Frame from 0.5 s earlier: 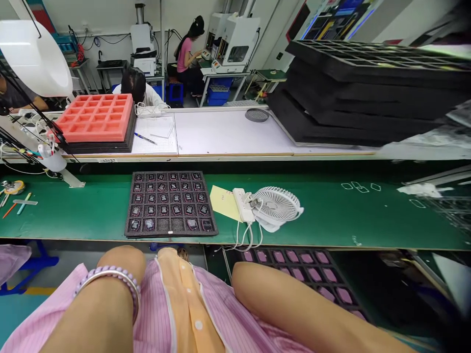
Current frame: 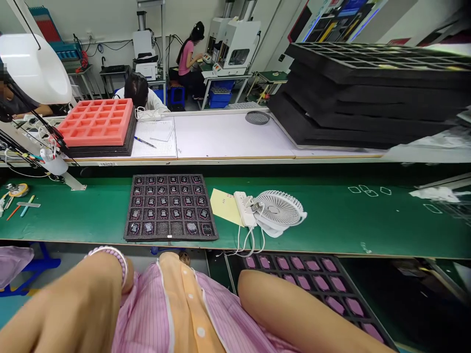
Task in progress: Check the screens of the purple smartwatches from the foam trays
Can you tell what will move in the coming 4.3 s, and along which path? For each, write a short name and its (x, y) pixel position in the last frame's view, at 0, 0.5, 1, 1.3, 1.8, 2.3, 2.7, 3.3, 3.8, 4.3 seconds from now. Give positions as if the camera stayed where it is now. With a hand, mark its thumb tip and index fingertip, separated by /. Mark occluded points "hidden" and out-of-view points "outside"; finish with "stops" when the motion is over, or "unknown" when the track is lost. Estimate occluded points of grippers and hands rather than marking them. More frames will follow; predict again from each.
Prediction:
purple smartwatch: hidden (162, 198) (167, 200) (173, 202) (175, 193) (174, 192) (173, 160) (170, 19) (172, 14) (171, 13)
purple smartwatch: hidden hidden (188, 200) (193, 201) (196, 193) (194, 191) (195, 157) (218, 14) (207, 10) (207, 5)

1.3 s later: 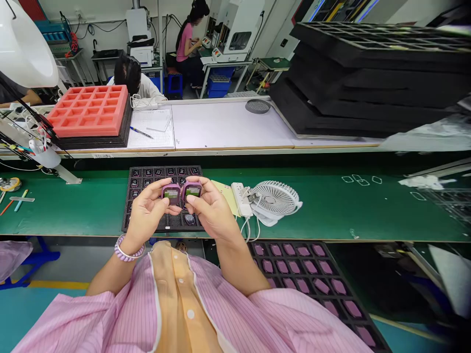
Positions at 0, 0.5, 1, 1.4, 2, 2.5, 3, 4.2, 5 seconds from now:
purple smartwatch: (171, 194) (173, 186) (171, 185) (169, 151) outside outside outside (163, 177) (147, 175)
purple smartwatch: (192, 192) (194, 187) (191, 187) (195, 148) outside outside outside (181, 180) (225, 172)
left hand: (173, 197)/(170, 180) (172, 190)/(173, 169) (169, 189)/(172, 166) (174, 164)/(171, 126) (183, 7)/outside (179, 18)/outside (180, 13)/outside (171, 179)/(164, 162) (147, 183)/(143, 155)
right hand: (183, 196)/(186, 181) (186, 192)/(189, 172) (187, 191)/(188, 170) (189, 163)/(188, 132) unknown

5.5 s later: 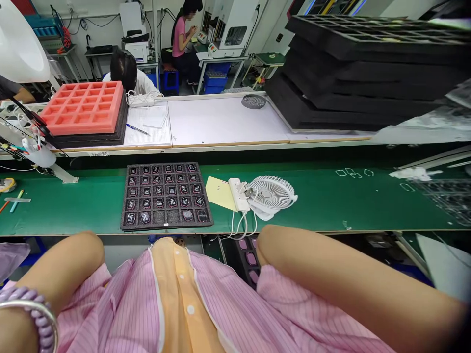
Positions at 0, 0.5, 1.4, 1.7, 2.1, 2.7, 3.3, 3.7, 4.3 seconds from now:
purple smartwatch: (132, 180) (127, 186) (161, 215) (160, 216) (159, 217) (159, 217) hidden hidden hidden
purple smartwatch: (207, 177) (199, 186) (172, 213) (175, 217) stops
purple smartwatch: (188, 216) (188, 216) (188, 216) (188, 216) (193, 215) (156, 181) (160, 176) (164, 185) (164, 187)
purple smartwatch: (202, 216) (202, 216) (202, 216) (202, 216) (201, 216) (174, 188) (181, 179) (190, 185) (192, 190)

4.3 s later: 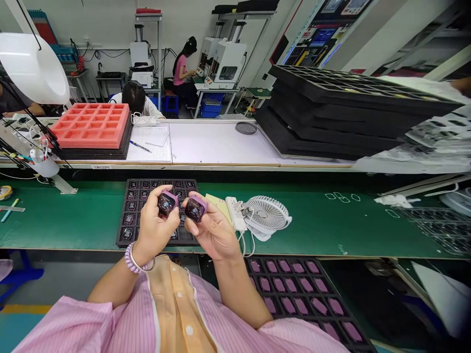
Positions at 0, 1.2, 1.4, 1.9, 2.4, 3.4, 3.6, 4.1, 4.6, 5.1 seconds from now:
purple smartwatch: (167, 203) (169, 200) (168, 200) (169, 199) (170, 201) (178, 201) (178, 202) (180, 202) (180, 202) (184, 204)
left hand: (176, 207)/(172, 188) (178, 205)/(173, 185) (178, 204)/(172, 185) (178, 205)/(173, 185) (179, 205)/(174, 187) (177, 202)/(175, 188) (178, 205)/(175, 191) (181, 205)/(176, 193) (182, 208)/(177, 191) (181, 202)/(180, 194)
right hand: (203, 214)/(192, 194) (206, 212)/(193, 192) (206, 212)/(193, 192) (206, 211)/(193, 192) (204, 212)/(190, 193) (192, 205)/(190, 191) (192, 205)/(190, 192) (191, 208)/(191, 193) (190, 210)/(191, 192) (197, 200)/(194, 194)

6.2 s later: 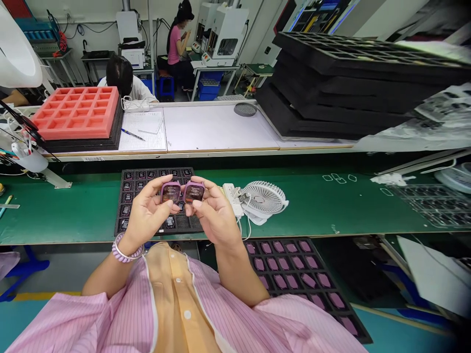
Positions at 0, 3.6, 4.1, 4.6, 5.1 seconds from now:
purple smartwatch: (171, 193) hidden hidden (106, 188) (139, 182)
purple smartwatch: (194, 193) hidden hidden (207, 165) (164, 178)

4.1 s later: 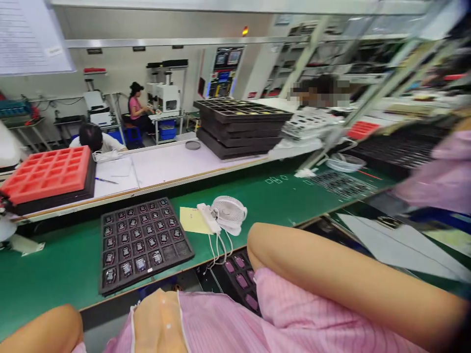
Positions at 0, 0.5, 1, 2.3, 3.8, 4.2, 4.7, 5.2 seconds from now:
purple smartwatch: hidden (85, 234) (114, 223) (101, 148) (118, 184) (132, 225) (134, 225) (136, 224)
purple smartwatch: hidden (156, 200) (134, 215) (119, 144) (135, 180) (145, 221) (147, 221) (149, 220)

